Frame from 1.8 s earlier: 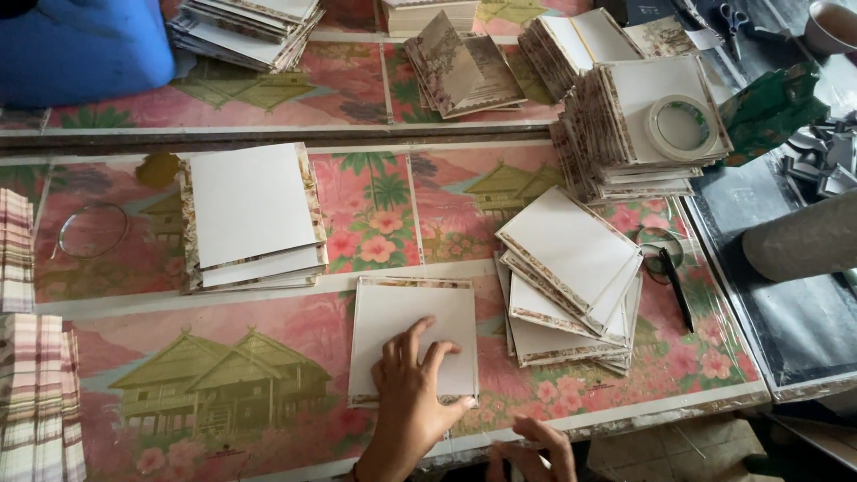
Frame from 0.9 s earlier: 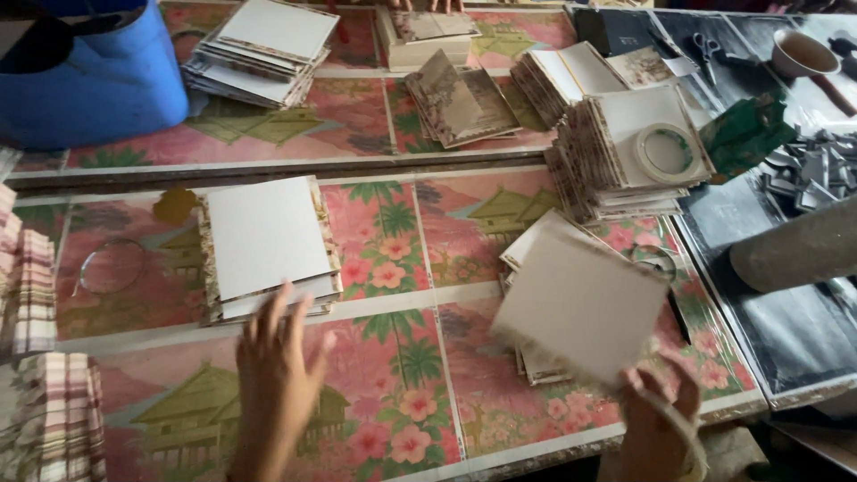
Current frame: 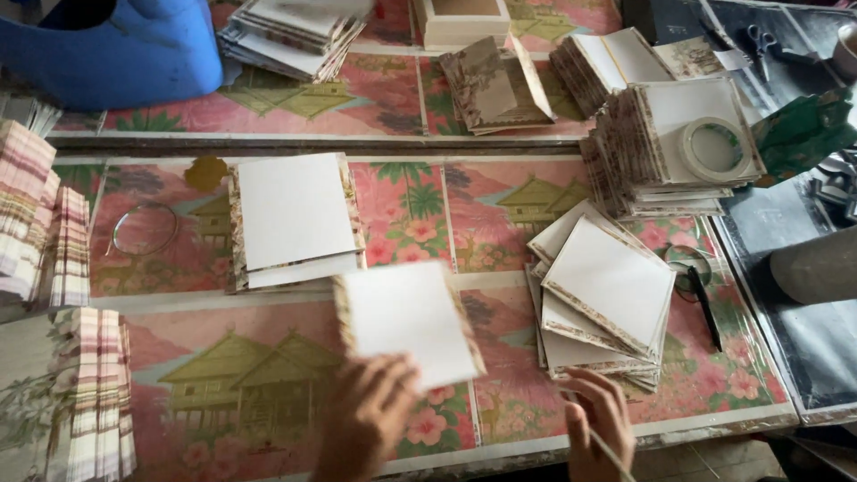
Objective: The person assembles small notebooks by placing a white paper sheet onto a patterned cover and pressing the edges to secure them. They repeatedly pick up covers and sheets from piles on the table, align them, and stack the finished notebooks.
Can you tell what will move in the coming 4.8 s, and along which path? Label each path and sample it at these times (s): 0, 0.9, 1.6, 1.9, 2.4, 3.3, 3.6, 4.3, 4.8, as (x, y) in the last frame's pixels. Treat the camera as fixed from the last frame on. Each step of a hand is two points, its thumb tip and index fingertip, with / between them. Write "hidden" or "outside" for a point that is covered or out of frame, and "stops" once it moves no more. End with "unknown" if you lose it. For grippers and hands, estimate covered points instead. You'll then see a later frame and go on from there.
white card with patterned border: (407, 325) (428, 356) (432, 357) (431, 357) (454, 358) (468, 353) (467, 351) (465, 351) (461, 339)
thin white tape roll: (607, 453) (458, 472) (574, 448) (564, 446) outside (517, 474) (513, 462) (610, 418) (584, 437)
left hand: (418, 386)/(416, 371) (379, 429)/(381, 417) (387, 436)/(379, 416) (385, 438)/(378, 419) (402, 402)/(394, 373) (433, 437)/(430, 411) (437, 439)/(431, 409) (443, 441)/(426, 417) (408, 406)/(393, 386)
right hand: (573, 404)/(564, 383) (395, 444)/(396, 440) (511, 406)/(517, 403) (509, 405)/(515, 403) (473, 450)/(480, 445) (458, 436)/(463, 435) (455, 429)/(463, 430) (548, 386)/(554, 387) (530, 404)/(534, 403)

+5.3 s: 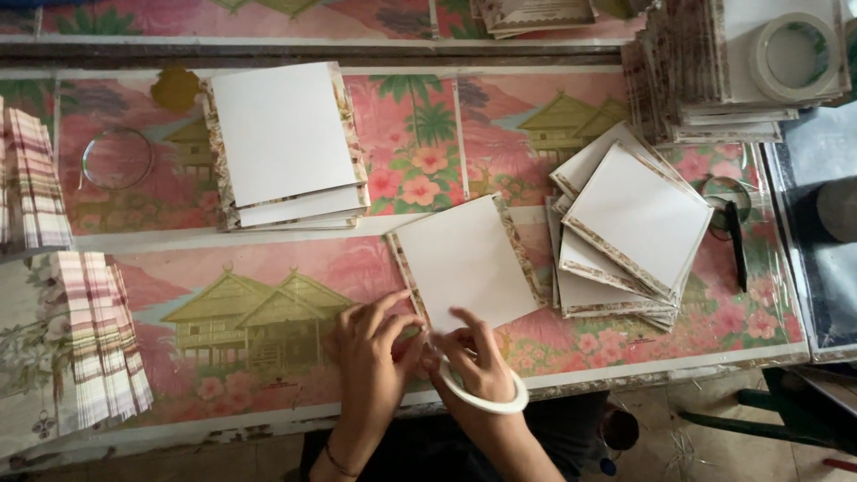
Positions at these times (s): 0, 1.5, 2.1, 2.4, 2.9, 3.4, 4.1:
white card with patterned border: (466, 269) (463, 271) (455, 265) (449, 275) (463, 277) stops
thin white tape roll: (482, 384) (602, 335) (564, 348) (498, 386) (497, 408) (506, 381) (573, 359)
left hand: (427, 336)/(423, 328) (432, 354)/(425, 338) (404, 330)/(398, 312) (407, 322)/(388, 293) (424, 347)/(419, 329) (417, 358)/(420, 330) (428, 358)/(419, 333)
right hand: (429, 361)/(434, 331) (545, 305)/(551, 300) (535, 321)/(534, 320) (458, 361)/(465, 363) (440, 380)/(440, 355) (454, 348)/(457, 348) (514, 333)/(518, 325)

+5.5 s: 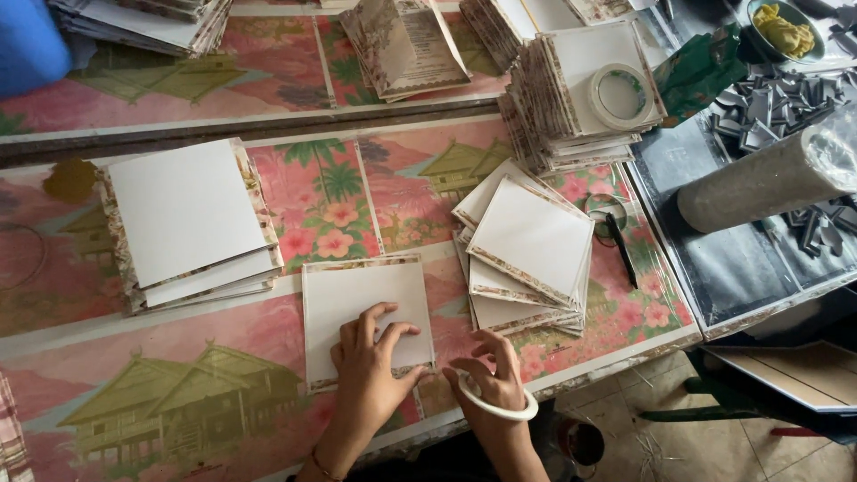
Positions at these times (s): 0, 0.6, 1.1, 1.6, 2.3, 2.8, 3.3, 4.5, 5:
white card with patterned border: (367, 321) (373, 320) (375, 323) (378, 325) (409, 376) (506, 307) (525, 233) stops
white card with patterned border: (188, 212) (188, 212) (188, 212) (188, 212) (188, 212) (188, 212) (219, 238) (372, 330) (372, 328)
thin white tape roll: (497, 395) (495, 437) (500, 422) (494, 426) (498, 435) (602, 400) (606, 392) (424, 428) (414, 431)
left hand: (425, 375)/(415, 337) (429, 374)/(416, 336) (430, 382)/(418, 343) (432, 388)/(415, 353) (442, 443)/(447, 407) (277, 295)/(247, 259) (239, 294)/(240, 283) (334, 412)/(336, 405) (336, 411)/(336, 403)
right hand: (449, 371)/(452, 363) (448, 391)/(447, 396) (458, 384)/(457, 386) (447, 407)/(444, 406) (462, 431)/(501, 394) (543, 365)/(598, 332) (562, 339)/(610, 318) (361, 413)/(366, 412) (354, 410)/(358, 409)

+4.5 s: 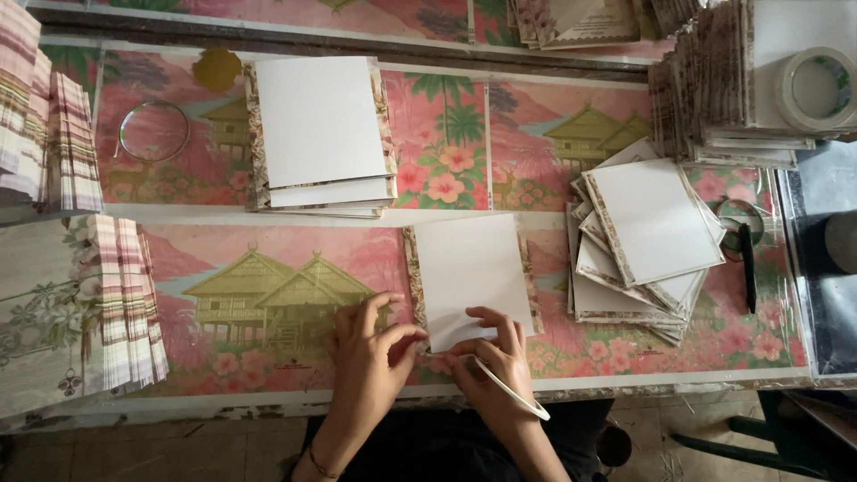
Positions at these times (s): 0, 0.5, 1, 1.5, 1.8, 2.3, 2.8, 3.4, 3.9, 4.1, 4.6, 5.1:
white card with patterned border: (471, 281) (472, 279) (469, 279) (471, 280) (483, 271) (488, 269) (486, 272) (485, 271) (483, 273) (482, 273) (481, 276) (491, 283)
thin white tape roll: (509, 388) (498, 388) (591, 374) (588, 367) (546, 388) (510, 401) (530, 385) (548, 367) (612, 340) (608, 341) (525, 383) (518, 407)
left hand: (420, 348)/(424, 343) (422, 348)/(424, 341) (424, 354)/(418, 341) (424, 353)/(416, 340) (412, 300)/(408, 259) (450, 329)/(455, 315) (446, 349)/(450, 318) (457, 352)/(447, 333) (456, 354)/(444, 335) (452, 354)/(444, 332) (428, 303)/(403, 267) (446, 350)/(440, 327)
right hand: (448, 357)/(452, 357) (442, 352)/(445, 352) (531, 336)/(537, 333) (542, 332)/(550, 330) (501, 360)/(507, 358) (455, 372)/(463, 343) (478, 346)/(481, 345) (490, 341)/(497, 333) (560, 307)/(567, 306) (562, 307)/(564, 307) (478, 359)/(489, 365) (462, 376)/(465, 352)

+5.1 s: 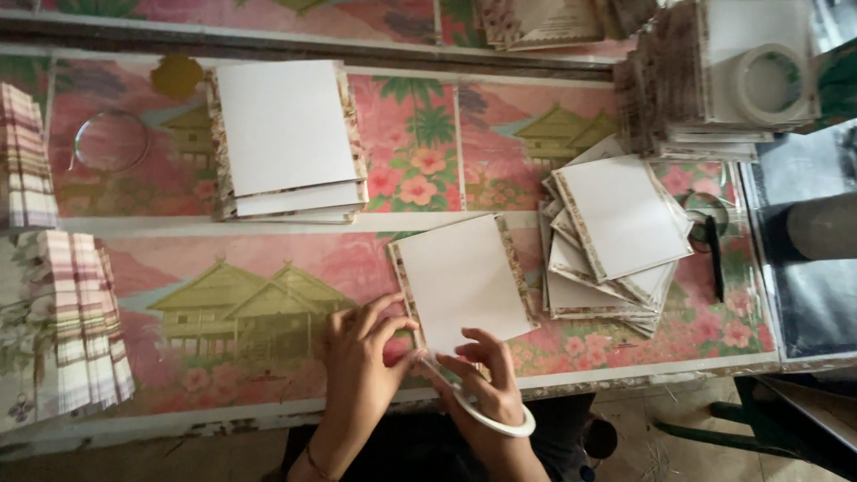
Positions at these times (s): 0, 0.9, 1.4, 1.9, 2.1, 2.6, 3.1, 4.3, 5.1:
white card with patterned border: (463, 285) (462, 287) (458, 287) (457, 282) (458, 285) (471, 281) (470, 283) (463, 285) (425, 281)
thin white tape roll: (493, 408) (503, 388) (593, 357) (574, 364) (518, 394) (506, 406) (517, 391) (593, 343) (525, 389)
left hand: (422, 354)/(414, 332) (431, 372)/(419, 336) (428, 372)/(415, 338) (410, 347)/(400, 323) (380, 301)/(359, 276) (434, 355)/(433, 326) (440, 368)/(432, 326) (441, 367)/(433, 330) (450, 350)/(462, 304)
right hand: (436, 381)/(439, 356) (449, 359)/(453, 353) (540, 325)/(546, 324) (526, 339)/(531, 333) (474, 370)/(476, 370) (454, 372)/(457, 345) (464, 361)/(468, 361) (547, 315)/(551, 311) (477, 358)/(478, 351)

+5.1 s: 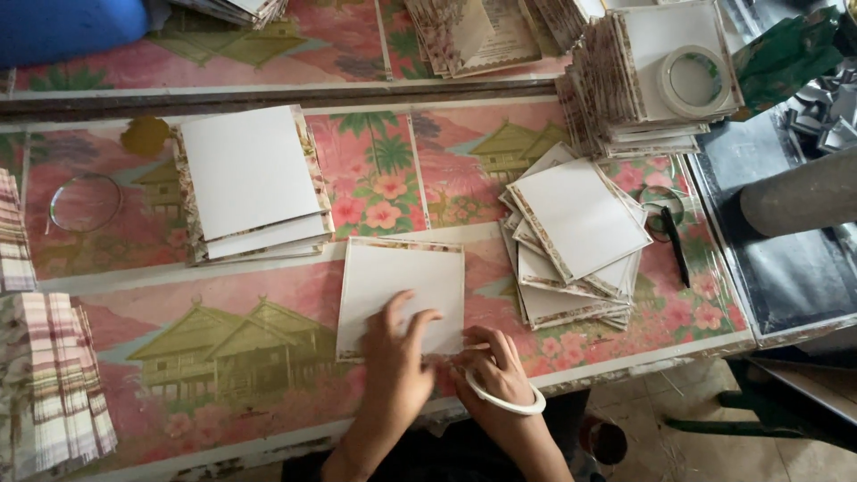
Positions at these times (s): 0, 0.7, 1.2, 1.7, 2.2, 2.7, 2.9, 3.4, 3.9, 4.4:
white card with patterned border: (402, 300) (409, 299) (436, 371) (542, 294) (568, 234) stops
white card with patterned border: (249, 173) (249, 173) (249, 173) (249, 173) (280, 214) (402, 324) stops
thin white tape roll: (503, 392) (527, 447) (530, 465) (645, 399) (587, 405) (491, 414) (456, 421) (425, 416) (455, 419) (557, 397)
left hand: (430, 363)/(434, 317) (461, 367)/(450, 324) (470, 451)/(482, 407) (343, 321)/(327, 275) (297, 274)/(301, 261) (370, 376)/(377, 366) (354, 382)/(347, 380) (353, 390)/(352, 386) (358, 398)/(350, 392) (355, 402)/(346, 394)
right hand: (454, 368)/(455, 360) (483, 399)/(482, 402) (488, 434)/(500, 411) (593, 354)/(620, 338) (549, 356)/(561, 343) (437, 384)/(433, 378) (398, 399)/(395, 396) (366, 403)/(368, 400) (398, 397)/(403, 386) (506, 363)/(513, 366)

